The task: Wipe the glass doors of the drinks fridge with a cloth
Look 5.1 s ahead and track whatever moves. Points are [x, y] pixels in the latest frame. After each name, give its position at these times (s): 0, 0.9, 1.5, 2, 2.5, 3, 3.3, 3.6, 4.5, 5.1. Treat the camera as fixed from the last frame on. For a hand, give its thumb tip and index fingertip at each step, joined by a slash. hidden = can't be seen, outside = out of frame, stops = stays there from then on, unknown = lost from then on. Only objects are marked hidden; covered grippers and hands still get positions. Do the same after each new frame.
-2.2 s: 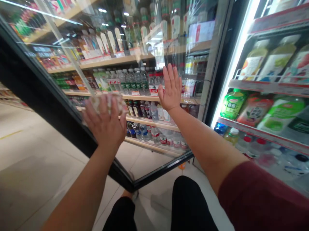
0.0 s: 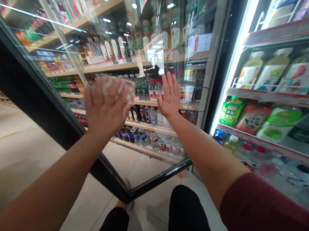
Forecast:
crumpled beige patterned cloth: [114, 92] [110, 115] [100, 107] [121, 109] [141, 121] [122, 85] [123, 84] [134, 87] [162, 40] [175, 65]
left hand: [133, 110]/[130, 91] [128, 127]/[121, 110] [126, 121]/[115, 101] [137, 120]/[136, 103] [144, 126]/[151, 112] [139, 100]/[137, 80] [136, 102]/[124, 74] [126, 96]/[111, 72] [132, 95]/[120, 67] [132, 94]/[120, 68]
right hand: [159, 93]/[162, 77] [160, 93]/[163, 77] [160, 93]/[163, 78] [160, 93]/[163, 77] [160, 93]/[163, 78] [160, 94]/[163, 77] [131, 103]/[117, 87] [136, 90]/[132, 81] [159, 60]/[149, 46] [174, 68]/[170, 55]

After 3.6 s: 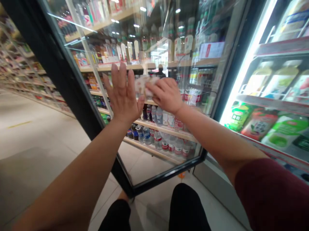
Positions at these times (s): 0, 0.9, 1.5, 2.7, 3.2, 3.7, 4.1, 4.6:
crumpled beige patterned cloth: [150, 87] [180, 46] [188, 69] hidden [204, 64] [189, 60] [163, 58] [146, 57]
left hand: [145, 94]/[133, 72] [148, 94]/[142, 68] stops
right hand: [152, 89]/[147, 81] [176, 64]/[167, 50] [187, 72]/[183, 59] unknown

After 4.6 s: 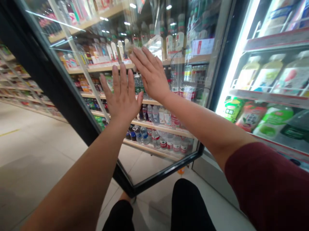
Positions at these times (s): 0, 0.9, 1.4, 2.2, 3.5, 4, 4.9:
crumpled beige patterned cloth: [137, 56] [149, 42] [170, 57] [190, 61] [157, 36] [123, 47] [148, 43]
right hand: [143, 72]/[129, 59] [155, 64]/[139, 46] [173, 71]/[164, 56] [189, 74]/[185, 60] [160, 57]/[151, 36] [130, 62]/[118, 47] [154, 58]/[140, 42]

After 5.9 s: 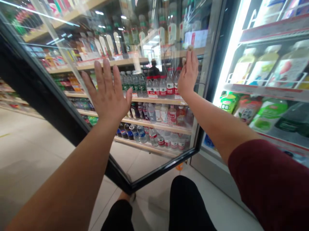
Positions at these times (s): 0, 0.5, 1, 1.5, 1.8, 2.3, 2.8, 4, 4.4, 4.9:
crumpled beige patterned cloth: [189, 56] [202, 57] [179, 40] [134, 45] [105, 31] [118, 62] [142, 92] [171, 78] [187, 75] [201, 77]
left hand: [133, 91]/[117, 65] [133, 91]/[118, 65] [135, 90]/[119, 66] [134, 92]/[117, 65] [132, 92]/[114, 66] [129, 108]/[114, 86] [127, 107]/[112, 86] stops
right hand: [186, 68]/[187, 55] [198, 64]/[201, 53] [176, 59]/[176, 41] [142, 67]/[126, 47] [119, 61]/[102, 40] [133, 85]/[115, 72] [148, 104]/[135, 96] [170, 95]/[164, 83] [183, 89]/[182, 76] [196, 83]/[199, 74]

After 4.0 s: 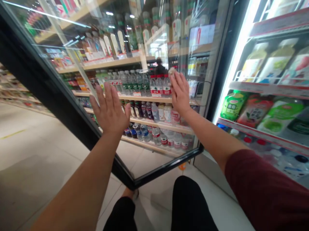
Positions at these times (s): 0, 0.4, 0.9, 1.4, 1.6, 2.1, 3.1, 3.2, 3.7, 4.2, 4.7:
crumpled beige patterned cloth: [175, 76] [191, 73] [206, 75] [188, 51] [183, 48] [122, 50] [173, 56] [173, 62] [195, 69] [206, 88] [203, 101]
right hand: [174, 94]/[168, 82] [187, 87]/[186, 74] [202, 81]/[205, 71] [186, 60]/[187, 46] [178, 58]/[178, 41] [136, 73]/[121, 57] [171, 64]/[166, 48] [173, 69]/[168, 55] [192, 76]/[193, 63] [201, 90]/[205, 82] [197, 105]/[202, 96]

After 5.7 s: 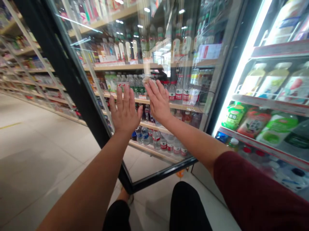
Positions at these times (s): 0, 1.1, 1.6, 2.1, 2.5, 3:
crumpled beige patterned cloth: [150, 85] [146, 105] [136, 108] [128, 94] [133, 101] [127, 94]
left hand: [142, 106]/[132, 88] [140, 111]/[142, 98] [137, 112]/[139, 103] [141, 109]/[143, 95] [140, 111]/[145, 97] [136, 108]/[140, 90]
right hand: [152, 99]/[143, 86] [168, 99]/[165, 87] [170, 102]/[167, 91] stops

